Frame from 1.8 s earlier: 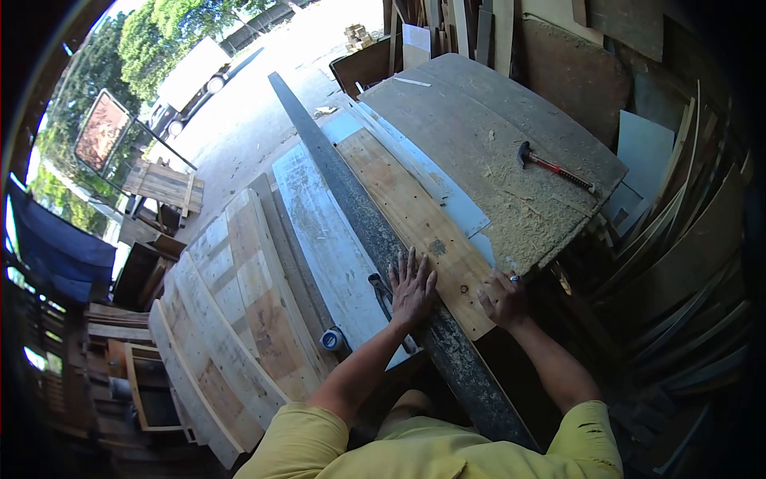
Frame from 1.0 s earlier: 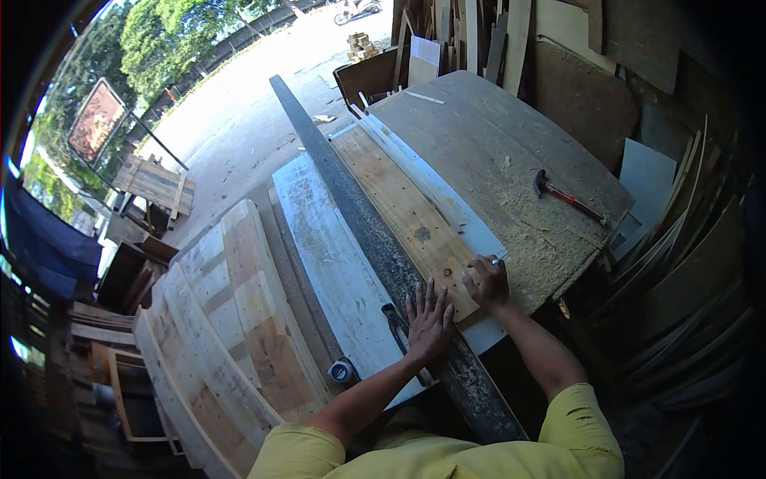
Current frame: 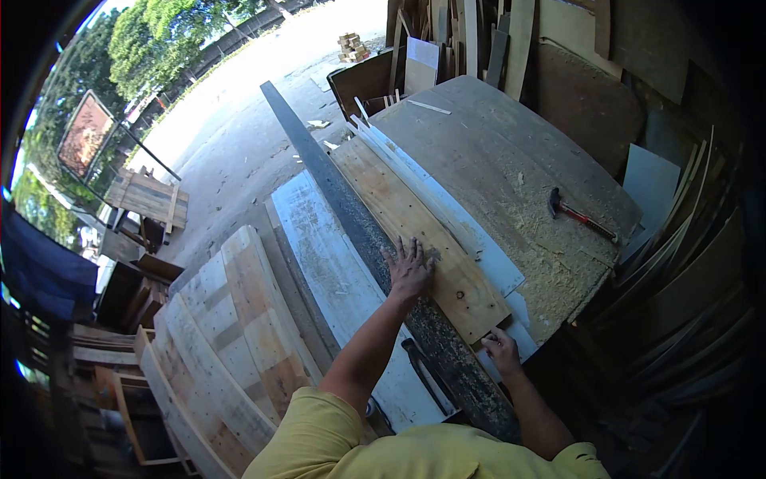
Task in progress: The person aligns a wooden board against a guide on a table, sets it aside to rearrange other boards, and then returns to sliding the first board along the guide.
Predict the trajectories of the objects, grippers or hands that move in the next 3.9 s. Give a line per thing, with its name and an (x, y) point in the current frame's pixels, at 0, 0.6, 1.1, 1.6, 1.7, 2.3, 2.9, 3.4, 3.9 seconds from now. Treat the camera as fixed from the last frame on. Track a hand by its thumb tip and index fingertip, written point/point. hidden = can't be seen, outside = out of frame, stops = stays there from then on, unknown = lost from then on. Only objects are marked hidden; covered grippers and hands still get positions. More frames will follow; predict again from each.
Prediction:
wooden board with dark knots: (419, 234) (407, 218) (403, 207) (393, 199) (391, 199) (387, 190) (378, 183) (374, 185) (455, 284)
long thin wood strip: hidden hidden hidden hidden hidden hidden hidden (377, 225) (406, 280)
left hand: (432, 259)/(417, 241) (417, 240)/(402, 223) (408, 226)/(393, 212) (400, 213)/(385, 202) (399, 211)/(384, 199) (392, 202)/(378, 193) (381, 211)/(361, 201) (428, 281)/(398, 259) (417, 298)/(399, 294)
right hand: (483, 339)/(485, 342) (465, 319)/(469, 320) (453, 303)/(456, 304) (441, 289)/(445, 290) (439, 286)/(442, 286) (423, 269)/(428, 272) (435, 242)/(439, 249) (424, 227)/(430, 223) (544, 377)/(552, 355)

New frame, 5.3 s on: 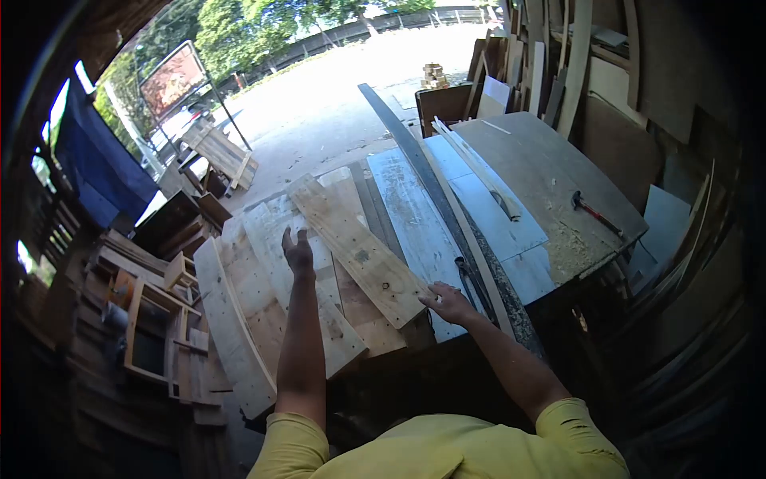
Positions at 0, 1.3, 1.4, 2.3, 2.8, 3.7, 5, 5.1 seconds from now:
wooden board with dark knots: (357, 251) hidden hidden hidden hidden (370, 237) (358, 246) (358, 245)
left hand: (302, 227)/(287, 227) (530, 313)/(518, 288) (524, 316)/(511, 289) (597, 286)/(590, 289) (468, 417)/(480, 406) outside (366, 358)/(355, 336) (364, 357)/(354, 336)
right hand: (421, 297)/(428, 290) (606, 282)/(607, 284) (599, 289)/(601, 290) (538, 386)/(538, 385) (557, 306)/(556, 313) (466, 454)/(468, 451) (395, 278)/(404, 275) (397, 277)/(404, 277)

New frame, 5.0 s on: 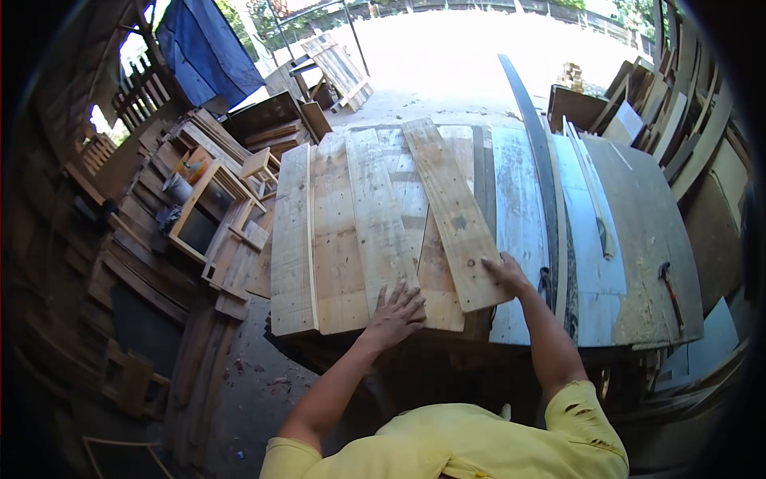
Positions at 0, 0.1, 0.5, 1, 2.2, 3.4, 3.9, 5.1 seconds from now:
wooden board with dark knots: (455, 210) (456, 209) (457, 213) (452, 206) (450, 214) (447, 214) (446, 214) (402, 210)
pale wooden board: (381, 216) (381, 216) (381, 216) (374, 214) (365, 207) (345, 219) (346, 216) (313, 227)
left hand: (421, 327)/(421, 300) (419, 324)/(420, 299) (414, 329)/(422, 297) (410, 330)/(424, 300) (400, 310)/(407, 297) (328, 308)/(324, 301) (327, 304)/(321, 294) (267, 287)/(264, 273)
right hand: (484, 260)/(492, 261) (486, 260)/(491, 262) (486, 266)/(486, 271) (476, 257)/(479, 261) (474, 267)/(478, 271) (473, 266)/(475, 268) (474, 265)/(475, 268) (432, 262)/(433, 258)

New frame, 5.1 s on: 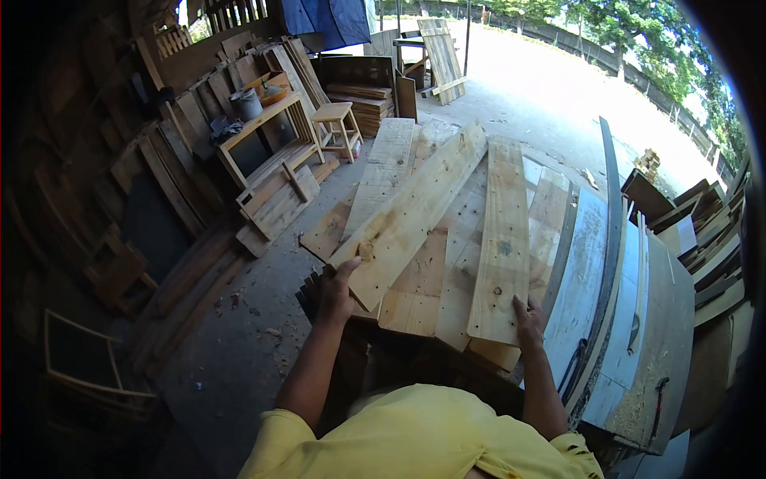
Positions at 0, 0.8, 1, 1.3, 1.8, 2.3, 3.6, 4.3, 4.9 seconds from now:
wooden board with dark knots: (505, 237) (473, 232) (473, 232) (473, 232) (473, 232) (473, 232) (450, 232) (462, 219) (506, 227)
pale wooden board: (413, 213) (367, 218) (370, 219) (379, 220) (381, 216) (374, 207) stops
reddish-tan wooden board: (419, 273) (414, 244) (415, 236) (424, 235) (463, 269) (541, 289) (530, 263) (537, 253) (542, 250)
left hand: (358, 262)/(355, 243) (270, 256)/(286, 247) (268, 260)/(285, 253) (272, 260)/(291, 253) (275, 258)/(287, 253) (439, 295)/(443, 270) (444, 280)/(433, 251) (472, 254)/(455, 220) (514, 249)/(498, 228)
right hand: (516, 299)/(514, 295) (426, 333)/(423, 296) (437, 329)/(441, 280) (447, 277)/(454, 280) (509, 361)/(506, 379) (557, 412)/(546, 424) (523, 329)/(534, 332) (505, 321)/(541, 319) (506, 320)/(543, 318)

